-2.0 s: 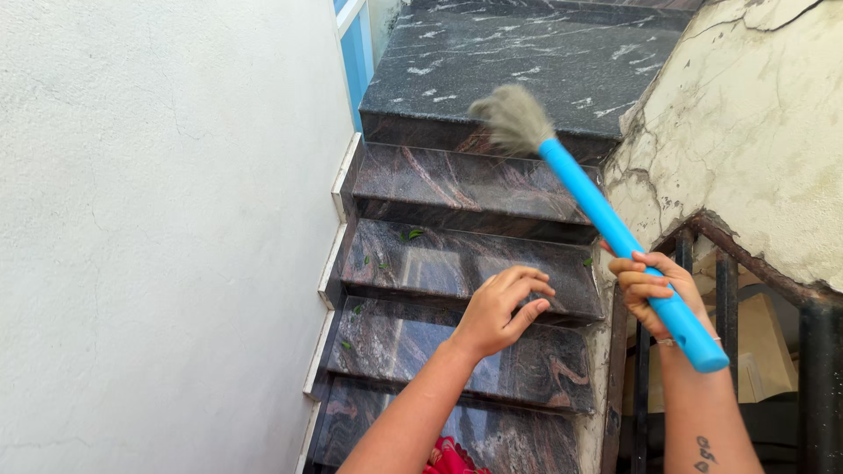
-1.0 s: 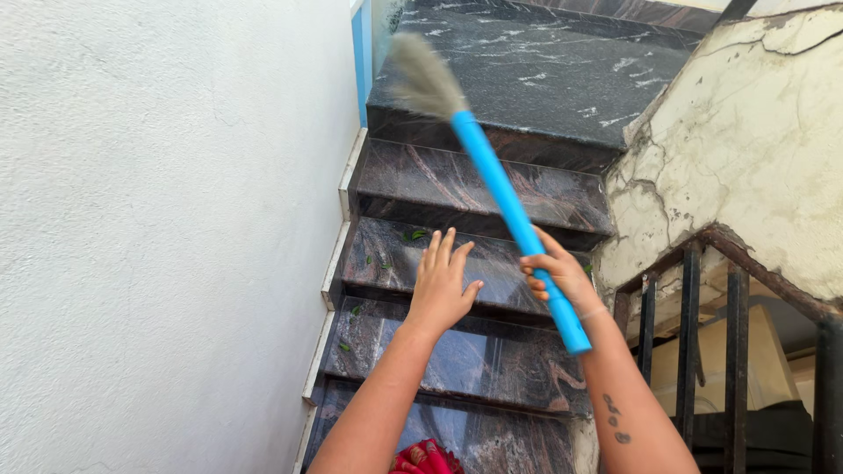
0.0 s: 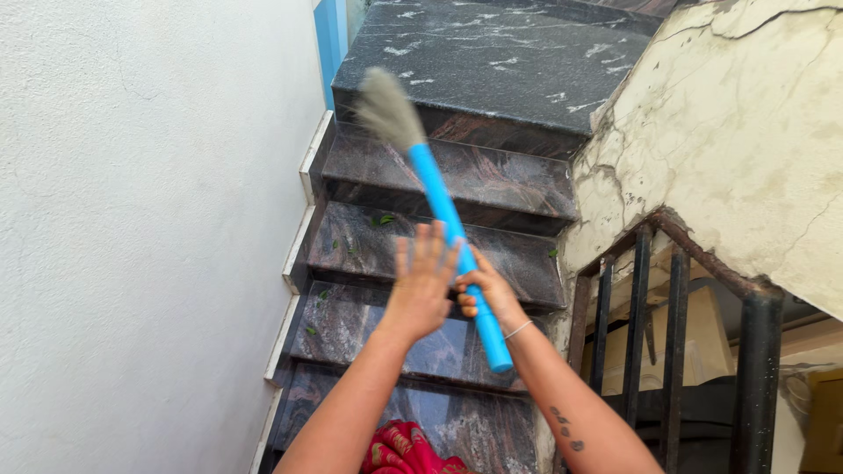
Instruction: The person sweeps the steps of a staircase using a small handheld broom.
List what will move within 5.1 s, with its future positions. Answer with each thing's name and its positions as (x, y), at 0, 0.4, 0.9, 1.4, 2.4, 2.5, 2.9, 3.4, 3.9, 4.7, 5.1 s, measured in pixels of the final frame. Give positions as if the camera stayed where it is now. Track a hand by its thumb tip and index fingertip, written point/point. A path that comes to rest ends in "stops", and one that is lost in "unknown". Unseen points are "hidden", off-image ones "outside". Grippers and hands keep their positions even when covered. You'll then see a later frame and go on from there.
small broom with blue handle: (435, 187) (547, 226) (434, 202) (488, 242) (380, 215) (401, 224) (419, 219) (498, 218) (575, 231) (595, 188) (568, 223)
left hand: (451, 298)/(454, 238) (515, 321)/(531, 283) (518, 364)/(543, 343) (477, 335)/(473, 336) (414, 349)/(406, 354) (412, 348)/(404, 351) (424, 330)/(422, 334) (506, 324)/(505, 327) (516, 295)/(506, 297) (612, 346)/(611, 348) (562, 328)/(566, 336)
right hand: (463, 282)/(463, 247) (521, 253)/(523, 252) (465, 280)/(462, 251) (472, 278)/(480, 277) (399, 273)/(407, 255) (406, 274)/(416, 262) (406, 262)/(417, 255) (473, 258)/(483, 248) (517, 262)/(536, 236) (542, 226)/(552, 221) (523, 257)/(530, 251)

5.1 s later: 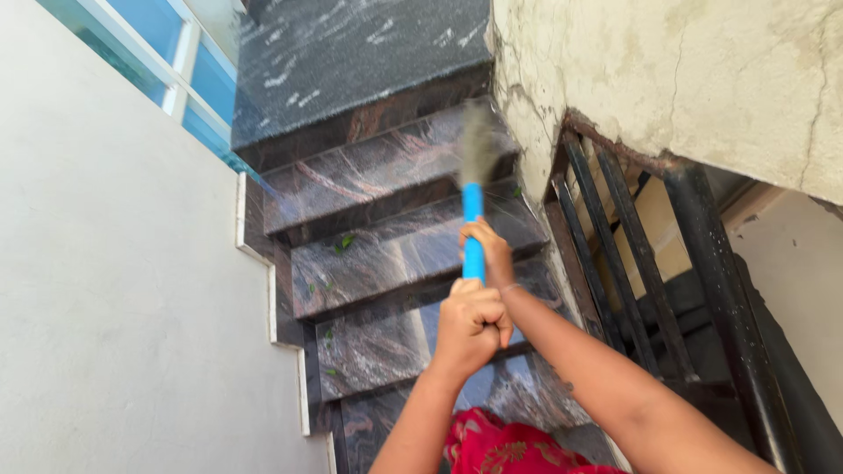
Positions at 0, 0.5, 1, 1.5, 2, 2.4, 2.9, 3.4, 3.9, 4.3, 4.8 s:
small broom with blue handle: (473, 205) (418, 197) (470, 201) (431, 219) (321, 267) (417, 226) (333, 260) (427, 246) (427, 188) (411, 200) (409, 151)
left hand: (497, 328)/(500, 338) (557, 352)/(542, 352) (489, 252)/(518, 264) (416, 280)/(419, 279) (390, 318)/(408, 325) (413, 309)/(420, 320) (405, 319)/(413, 325) (461, 313)/(472, 322) (506, 300)/(497, 295) (487, 275)/(488, 280) (483, 311)/(473, 291)
right hand: (466, 248)/(467, 242) (432, 230)/(437, 224) (491, 222)/(494, 208) (423, 254)/(432, 250) (361, 309)/(357, 284) (411, 280)/(422, 261) (376, 301)/(371, 276) (441, 288)/(447, 271) (460, 260)/(465, 211) (448, 245)/(447, 213) (441, 262)/(453, 204)

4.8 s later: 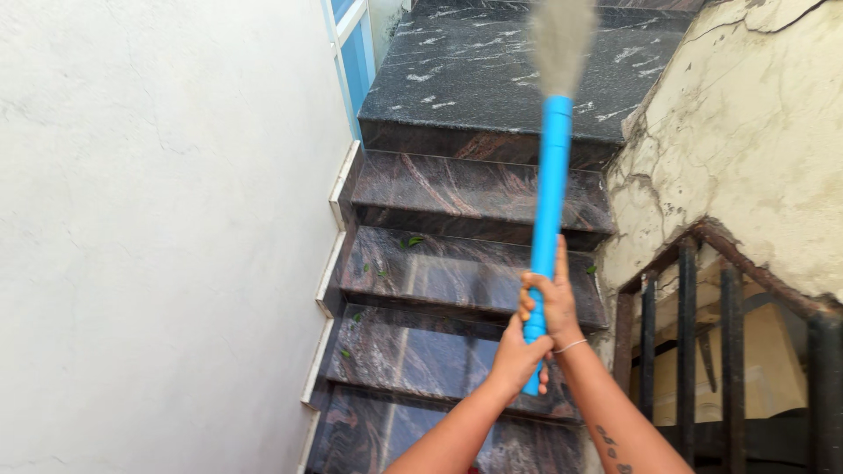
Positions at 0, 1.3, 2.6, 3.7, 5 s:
small broom with blue handle: (552, 171) (484, 252) (463, 243) (569, 243) (507, 221)
left hand: (550, 341)/(542, 319) (485, 347)/(483, 348) (456, 295)/(462, 314) (667, 425)/(647, 411) (608, 374)/(585, 371)
right hand: (527, 279)/(556, 236) (471, 306)/(498, 286) (481, 289)/(477, 267) (585, 298)/(580, 292) (521, 271)/(527, 264)

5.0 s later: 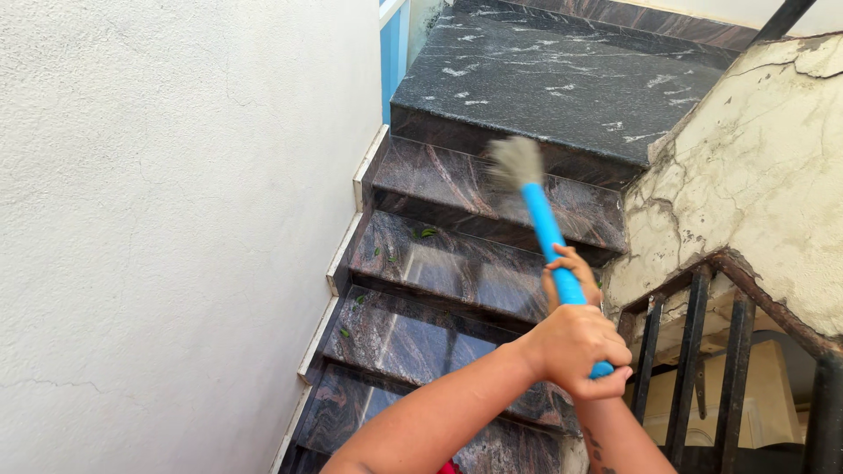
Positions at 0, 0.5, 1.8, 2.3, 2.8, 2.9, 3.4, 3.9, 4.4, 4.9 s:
small broom with blue handle: (543, 219) (507, 238) (530, 268) (497, 228) (599, 271) (583, 270) (661, 260) (591, 267) (612, 275) (500, 237)
left hand: (626, 377)/(602, 372) (560, 345)/(550, 348) (560, 390)/(537, 392) (647, 399)/(615, 401) (669, 394)/(642, 398) (692, 403)/(661, 407) (748, 459)/(714, 442) (755, 435)/(719, 434) (685, 371)/(655, 375) (672, 368)/(642, 377)
right hand: (543, 271)/(552, 265) (513, 279)/(517, 273) (512, 309)/(523, 309) (508, 277)/(522, 281) (582, 309)/(592, 311) (579, 313)/(589, 313) (630, 306)/(643, 314) (591, 310)/(605, 313) (593, 304)/(600, 304) (514, 285)/(527, 286)

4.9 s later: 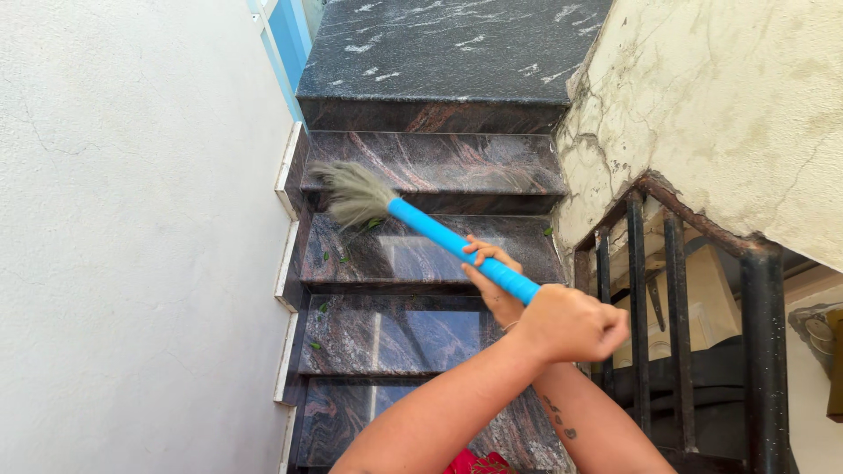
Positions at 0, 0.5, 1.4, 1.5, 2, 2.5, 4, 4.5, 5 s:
small broom with blue handle: (432, 230) (503, 204) (351, 202) (370, 198) (509, 218) (442, 215) (522, 221) (414, 199) (474, 204)
left hand: (620, 317)/(596, 333) (552, 265)/(531, 281) (419, 244)/(406, 268) (437, 244)/(423, 267) (526, 271)/(511, 289) (521, 272)/(505, 296) (551, 274)/(531, 293) (573, 291)/(546, 311) (519, 261)/(504, 276)
right hand: (463, 270)/(475, 268) (507, 235)/(511, 234) (375, 240)/(372, 236) (392, 238)/(391, 234) (495, 254)/(496, 252) (445, 254)/(447, 250) (503, 248)/(504, 248) (436, 236)/(443, 232) (477, 230)/(477, 230)

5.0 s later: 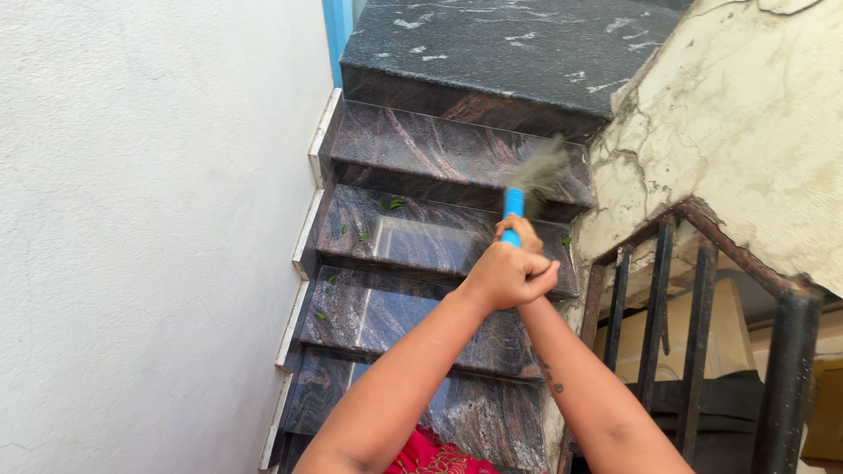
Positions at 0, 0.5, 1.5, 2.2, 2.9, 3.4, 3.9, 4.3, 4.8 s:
small broom with blue handle: (514, 204) (371, 193) (546, 223) (502, 219) (567, 241) (521, 213) (555, 230) (554, 240) (473, 215)
left hand: (557, 268)/(537, 281) (468, 240)/(456, 262) (579, 290)/(556, 304) (579, 296)/(549, 315) (559, 308)/(539, 330) (606, 325)/(580, 345) (529, 307)/(518, 286) (528, 295)/(529, 304) (441, 262)/(447, 268)
right hand: (505, 231)/(506, 230) (391, 230)/(394, 227) (527, 255)/(527, 256) (485, 255)/(487, 252) (516, 271)/(517, 271) (491, 248)/(493, 245) (518, 266)/(516, 264) (538, 279)/(539, 266) (447, 246)/(453, 247)

